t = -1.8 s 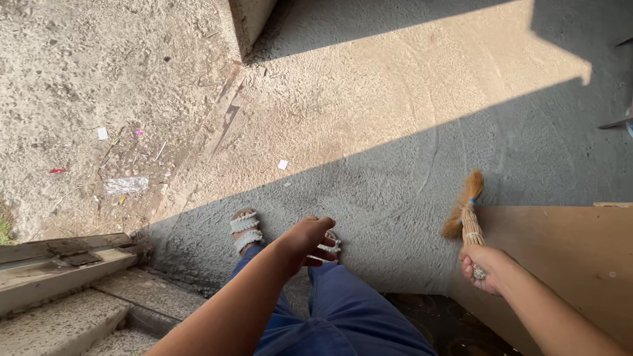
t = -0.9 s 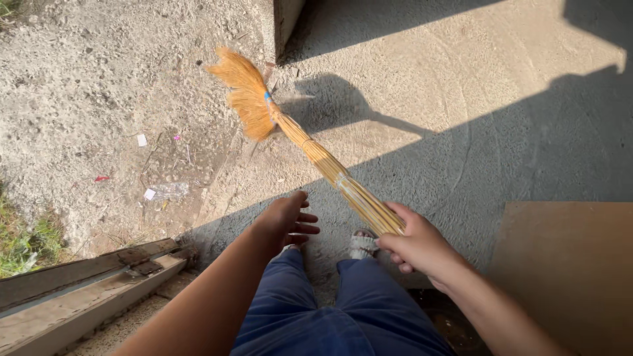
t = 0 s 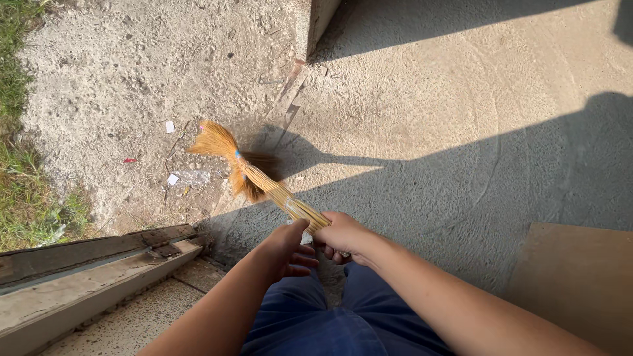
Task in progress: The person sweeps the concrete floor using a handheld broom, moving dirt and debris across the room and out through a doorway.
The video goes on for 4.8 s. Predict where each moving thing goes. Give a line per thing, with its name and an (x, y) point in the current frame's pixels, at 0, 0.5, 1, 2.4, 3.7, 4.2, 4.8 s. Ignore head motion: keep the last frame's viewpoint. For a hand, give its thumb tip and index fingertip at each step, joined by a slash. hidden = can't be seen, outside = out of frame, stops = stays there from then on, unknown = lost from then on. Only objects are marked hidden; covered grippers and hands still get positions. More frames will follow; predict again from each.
straw hand broom: (262, 181) (505, 136) (435, 144) (307, 104) (274, 10) outside (288, 44)
left hand: (307, 221)/(309, 233) (374, 180)/(371, 192) (388, 179)/(384, 189) (309, 110)/(314, 127) (320, 32)/(334, 50) (403, 25)/(403, 43) (356, 85)/(356, 96)
right hand: (315, 237)/(311, 228) (531, 226)/(531, 212) (439, 176)/(442, 176) (348, 132)/(342, 129) outside outside (360, 49)/(341, 46)

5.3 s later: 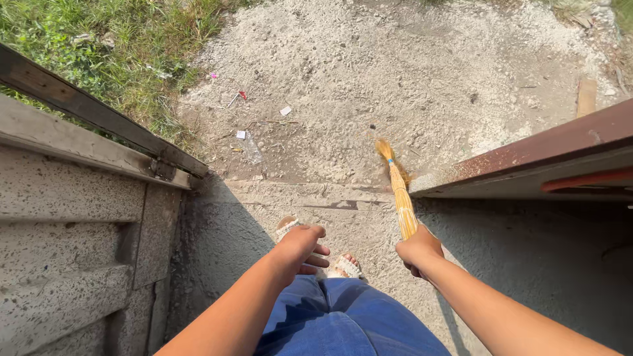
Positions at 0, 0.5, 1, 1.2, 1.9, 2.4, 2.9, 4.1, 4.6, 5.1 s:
straw hand broom: (399, 190) (285, 116) (277, 164) (260, 221) (334, 68) (244, 119) (259, 61) outside outside outside
white paper scrap: (240, 134) (240, 134) (240, 134) (240, 134) (240, 134) (240, 134) (290, 64) (304, 69) stops
clear plastic wrapper: (251, 149) (251, 149) (251, 149) (251, 149) (268, 53) (256, 33) outside hidden (466, 50) (466, 50)
left hand: (321, 231)/(324, 234) (280, 197)/(290, 201) (313, 162)/(321, 173) (305, 196)/(299, 229) (325, 161)/(326, 167) (257, 118)/(265, 128) (261, 95)/(269, 110) (271, 2)/(277, 21) outside/(201, 8) outside
right hand: (404, 247)/(408, 240) (328, 151)/(331, 150) (349, 153)/(352, 167) (350, 192)/(351, 184) (367, 65)/(370, 64) (281, 104)/(287, 104) (300, 95)/(308, 94) outside outside/(217, 0) outside

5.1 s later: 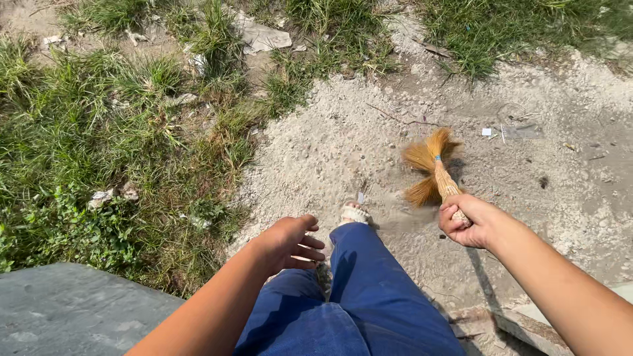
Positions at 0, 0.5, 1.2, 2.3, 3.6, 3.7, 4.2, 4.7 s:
straw hand broom: (442, 178) (322, 130) (551, 117) (524, 54) (448, 96) (491, 78) (431, 118) (476, 72)
left hand: (314, 221)/(318, 230) (369, 148)/(370, 173) (446, 105)/(436, 122) (498, 83)/(474, 86) (464, 48)/(443, 55) (476, 43)/(450, 51) (485, 63)/(460, 71) (466, 43)/(446, 45)
right hand: (442, 207)/(451, 206) (370, 163)/(377, 165) (556, 134)/(560, 137) (468, 63)/(452, 79) (413, 62)/(408, 67) (449, 50)/(444, 62) (394, 46)/(375, 77) (441, 40)/(432, 42)

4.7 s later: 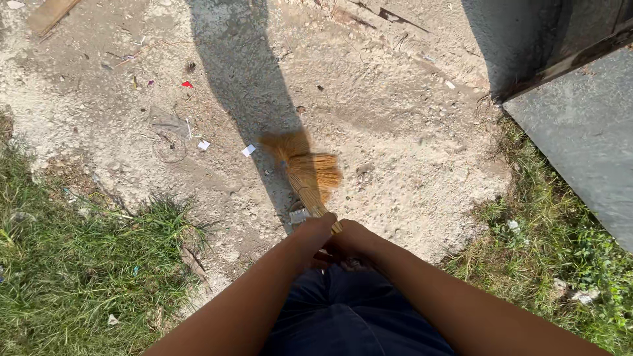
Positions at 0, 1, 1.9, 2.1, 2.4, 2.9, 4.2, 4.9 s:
straw hand broom: (305, 188) (500, 137) (484, 36) (489, 40) (311, 27) outside (355, 120) (279, 83)
left hand: (335, 218)/(337, 232) (369, 144)/(366, 158) (453, 62)/(448, 82) (404, 57)/(402, 76) (302, 55)/(307, 77) (272, 0)/(283, 28) (338, 143)/(341, 158) (238, 141)/(251, 155)
right hand: (327, 243)/(330, 248) (496, 156)/(504, 157) (501, 109)/(507, 106) (478, 78)/(484, 79) (330, 66)/(333, 63) (328, 10)/outside (362, 156)/(367, 155) (311, 171)/(331, 154)

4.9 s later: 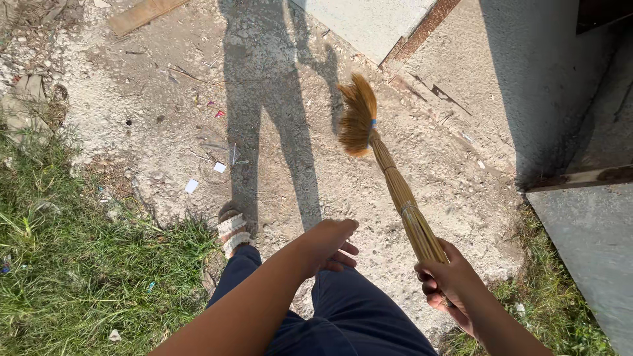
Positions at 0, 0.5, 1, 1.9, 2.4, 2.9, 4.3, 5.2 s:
straw hand broom: (391, 173) (261, 201) (203, 154) (364, 191) (514, 215) (533, 243) outside (489, 94)
red wrapper scrap: (220, 114) (220, 114) (65, 46) (151, 62) stops
left hand: (354, 223)/(351, 231) (214, 222)/(223, 232) (207, 187)/(222, 203) (367, 226)/(358, 235) (477, 244)/(461, 255) (491, 180)/(475, 193) (563, 196)/(542, 201) (518, 152)/(492, 172)
right hand: (417, 266)/(427, 247) (266, 220)/(276, 219) (261, 244)/(267, 224) (380, 248)/(378, 239) (505, 311)/(515, 306) (512, 271)/(511, 273) outside (544, 167)/(524, 159)

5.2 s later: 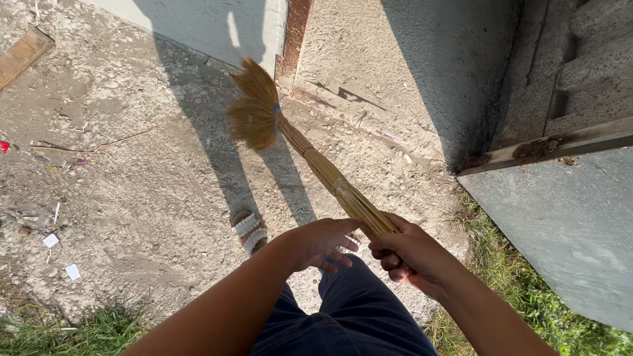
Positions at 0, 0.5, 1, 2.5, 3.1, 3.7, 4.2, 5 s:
straw hand broom: (312, 158) (307, 181) (146, 136) (95, 75) (239, 260) (229, 207) outside (44, 180)
red wrapper scrap: (4, 146) (4, 146) (4, 146) (4, 146) (4, 146) (4, 146) outside outside
left hand: (359, 218)/(352, 232) (267, 201)/(272, 210) (213, 156)/(227, 159) (154, 105)/(185, 102) (229, 230)/(235, 219) (227, 193)/(227, 189) (172, 166)/(176, 165) (163, 165)/(172, 167)
right hand: (374, 245)/(370, 222) (314, 210)/(320, 210) (235, 185)/(230, 163) (112, 59)/(113, 55) (265, 179)/(275, 177) (200, 166)/(213, 162) (15, 41)/(9, 34) (6, 139)/(32, 137)

